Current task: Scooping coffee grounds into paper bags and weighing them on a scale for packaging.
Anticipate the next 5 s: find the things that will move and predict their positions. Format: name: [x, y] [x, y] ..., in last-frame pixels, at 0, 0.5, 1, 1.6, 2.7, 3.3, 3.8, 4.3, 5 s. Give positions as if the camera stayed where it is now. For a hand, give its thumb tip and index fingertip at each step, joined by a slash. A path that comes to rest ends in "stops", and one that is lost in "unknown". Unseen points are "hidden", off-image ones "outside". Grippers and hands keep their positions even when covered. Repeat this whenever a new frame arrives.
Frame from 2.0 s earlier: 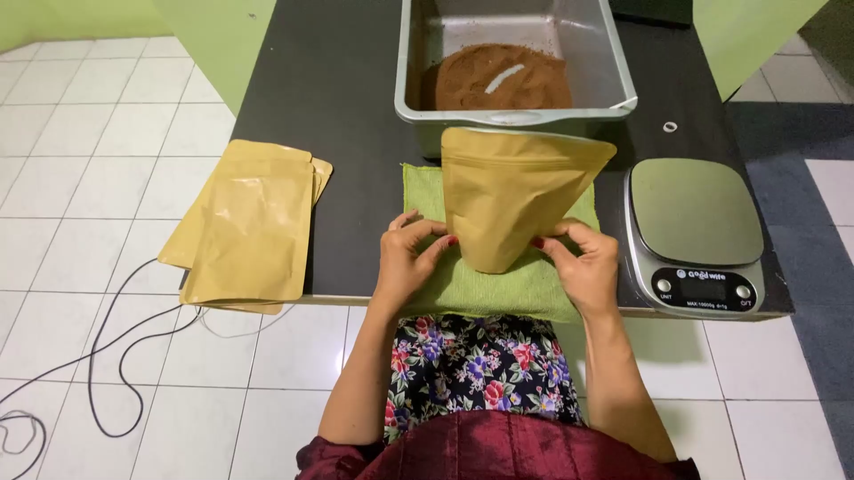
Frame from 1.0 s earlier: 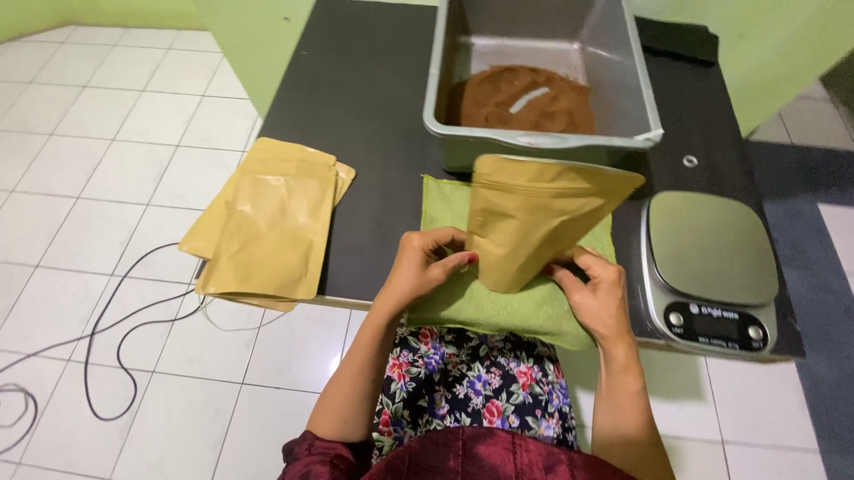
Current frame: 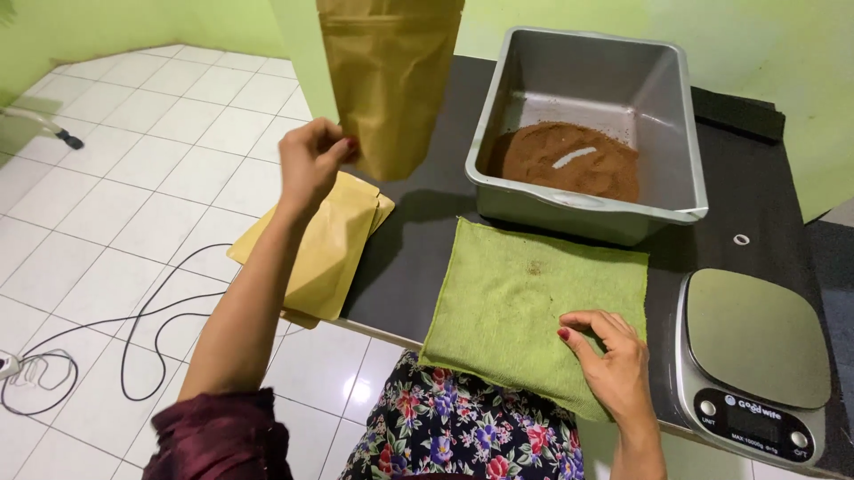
kraft paper pouch: [390, 77] [440, 66] [392, 76] [391, 94] stops
kraft paper pouch: [324, 253] [324, 253] [324, 253] [324, 253] [343, 210] [489, 267] [485, 277] [488, 290] [521, 316]
left hand: [348, 144]/[343, 152] [404, 115]/[407, 117] [375, 124]/[376, 125] [325, 195]/[297, 174] [304, 138]/[286, 144] [476, 307]/[476, 316] [490, 336]/[489, 337] [392, 250]/[409, 235] [441, 260]/[446, 254]
right hand: [562, 334]/[561, 323] [564, 335]/[561, 326] [561, 337]/[561, 327] [562, 334]/[562, 325] [561, 329]/[562, 321] [518, 318]/[509, 319] [517, 332]/[514, 344] [548, 359]/[543, 356] [554, 377]/[556, 382]

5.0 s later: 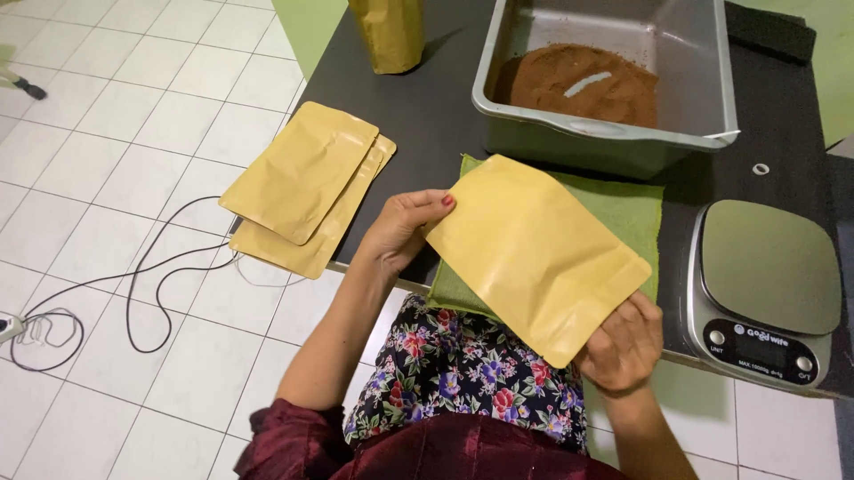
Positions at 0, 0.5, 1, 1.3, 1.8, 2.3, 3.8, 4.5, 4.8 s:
kraft paper pouch: [536, 256] [530, 243] [501, 218] [482, 219] [464, 202] [460, 211] [473, 208] [487, 193] [454, 122]
white plastic spoon: [723, 135] [723, 135] [723, 135] [723, 135] [723, 135] [723, 135] [613, 46] [558, 86] [588, 58]
left hand: [451, 201]/[455, 195] [437, 164]/[441, 189] [373, 174]/[403, 153] [388, 187]/[408, 116] [391, 152]/[433, 147] [415, 150]/[428, 146] [396, 161]/[446, 160] [402, 153]/[441, 151] [364, 119]/[409, 116]
right hand: [574, 315]/[575, 319] [574, 302]/[574, 317] [559, 295]/[551, 287] [528, 298]/[525, 298] [532, 255]/[565, 227] [520, 208]/[518, 222] [663, 54]/[643, 54] [577, 86]/[570, 93] [619, 58]/[604, 66]

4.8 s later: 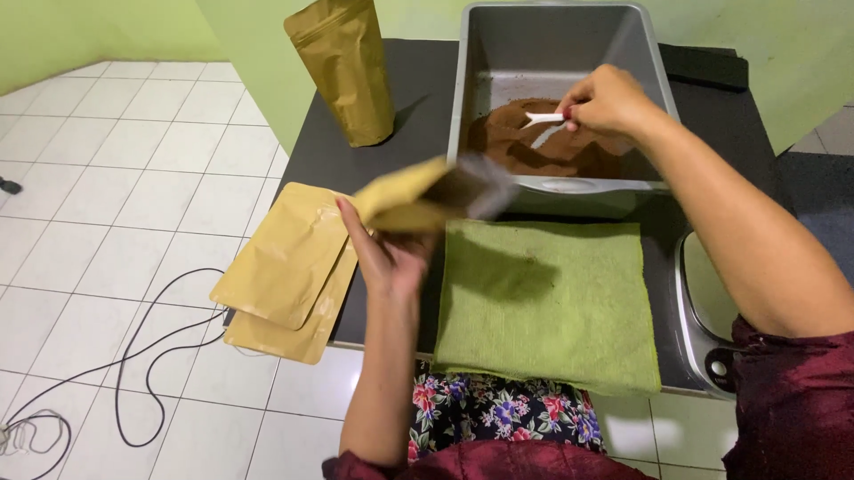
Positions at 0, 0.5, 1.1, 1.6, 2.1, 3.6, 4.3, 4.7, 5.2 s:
kraft paper pouch: [427, 193] [411, 138] [414, 134] [410, 134] [410, 138] [403, 98] [420, 116] [443, 130] [437, 142]
white plastic spoon: [542, 119] [581, 96] [568, 57] [458, 92] [537, 35] [539, 124] [572, 127] [572, 125] [603, 103]
left hand: [341, 202]/[383, 190] [341, 165]/[378, 166] [344, 161]/[377, 157] [339, 164]/[382, 159] [332, 164]/[381, 152] [392, 160]/[401, 155] [380, 185]/[392, 158] [379, 182]/[377, 180] [373, 182]/[375, 174]
right hand: [570, 113]/[557, 120] [636, 85]/[615, 98] [632, 32]/[618, 56] [498, 68]/[490, 77] [602, 24]/[614, 60] [579, 129]/[557, 126] [608, 125]/[595, 127] [615, 120]/[596, 128] [645, 105]/[630, 101]

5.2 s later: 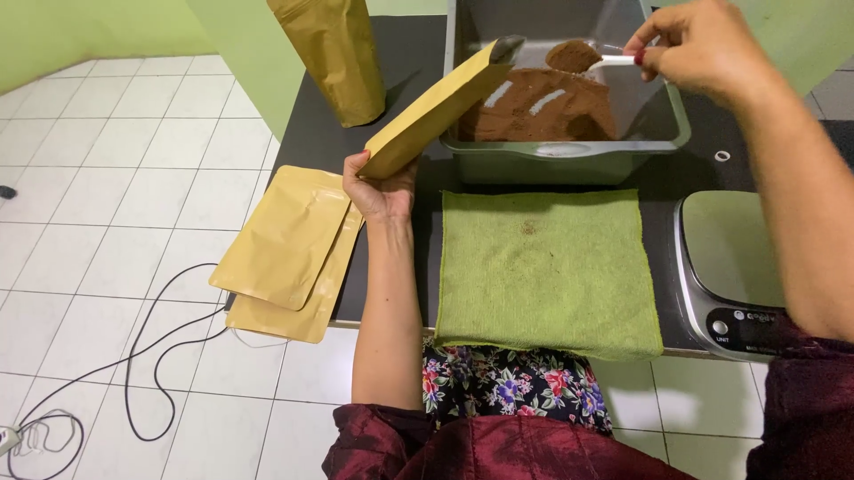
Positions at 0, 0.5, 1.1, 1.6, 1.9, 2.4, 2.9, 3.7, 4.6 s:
kraft paper pouch: [432, 112] [432, 101] [492, 201] [516, 162] [534, 165] [552, 152] [548, 146] [405, 100] [512, 151]
white plastic spoon: [600, 60] [610, 32] [570, 115] hidden hidden hidden hidden [567, 118] [615, 50]
left hand: [370, 156]/[371, 149] [365, 153]/[368, 142] [428, 276]/[423, 293] [479, 255]/[470, 265] [504, 247]/[466, 252] [543, 233]/[493, 165] [541, 216]/[470, 147] [435, 154]/[370, 88] [534, 215]/[463, 158]
right hand: [643, 62]/[627, 59] [667, 33]/[665, 40] [602, 108]/[588, 112] [591, 118]/[593, 122] [592, 112]/[588, 113] [582, 114]/[586, 113] [587, 114]/[585, 117] [599, 116]/[585, 121] [686, 42]/[658, 50]

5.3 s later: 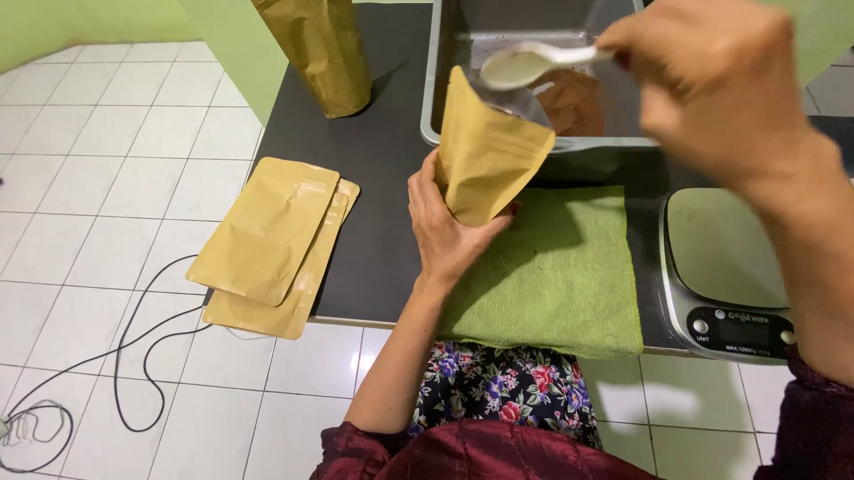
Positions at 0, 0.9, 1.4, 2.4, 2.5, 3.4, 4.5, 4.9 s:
kraft paper pouch: [487, 149] [453, 201] [454, 188] [487, 136] [490, 136] [480, 136] [405, 138] [421, 131]
white plastic spoon: [550, 59] [558, 58] [527, 116] [596, 13] [598, 9] [598, 13] [498, 118] [515, 86]
left hand: [513, 212]/[439, 151] [515, 240]/[400, 162] [512, 232]/[409, 158] [493, 218]/[432, 155] [493, 218]/[434, 155] [490, 214]/[428, 153] [460, 201]/[372, 167] [465, 203]/[380, 161]
right hand: [649, 54]/[603, 47] [581, 71]/[590, 60] [564, 118]/[543, 115] [691, 18]/[654, 41] [684, 2]/[648, 17] [695, 22]/[686, 22] [540, 108]/[516, 114] [565, 85]/[537, 87]

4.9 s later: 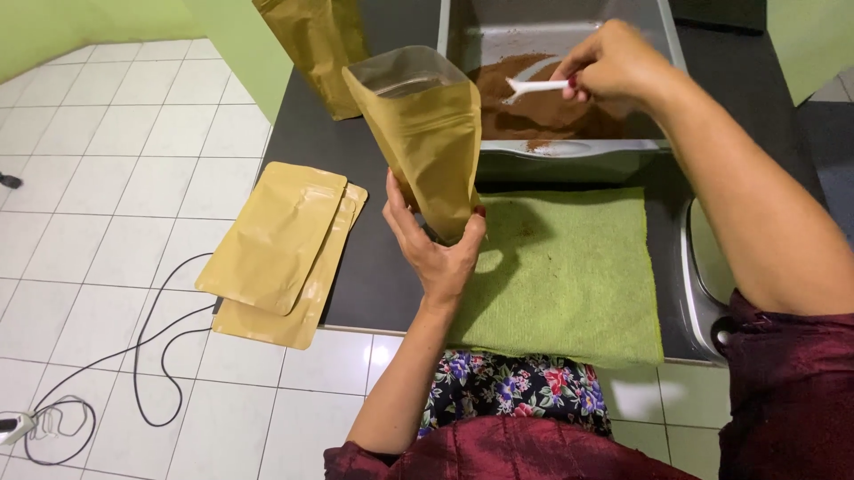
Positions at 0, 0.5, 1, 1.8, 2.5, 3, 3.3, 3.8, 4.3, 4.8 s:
kraft paper pouch: [430, 141] [487, 141] [501, 140] [492, 167] [492, 194] [492, 194] [492, 194] [499, 176] [498, 152] [510, 150]
white plastic spoon: [528, 87] [596, 18] [581, 43] [638, 35] [629, 55] [624, 66] [574, 119] [578, 96] [582, 67] [614, 14]
left hand: [477, 215]/[388, 173] [499, 219]/[428, 167] [506, 219]/[437, 167] [536, 232]/[432, 174] [773, 312]/[748, 183] [688, 387]/[689, 318] [544, 259]/[417, 202] [521, 248]/[429, 191] [507, 242]/[423, 187] [512, 242]/[429, 188]
right hand: [582, 84]/[552, 87] [678, 21]/[650, 37] [689, 32]/[647, 54] [701, 51]/[684, 77] [638, 120]/[651, 88] [674, 76]/[675, 91] [605, 123]/[626, 105] [540, 137]/[543, 138] [640, 68]/[609, 70] [708, 12]/[685, 32]

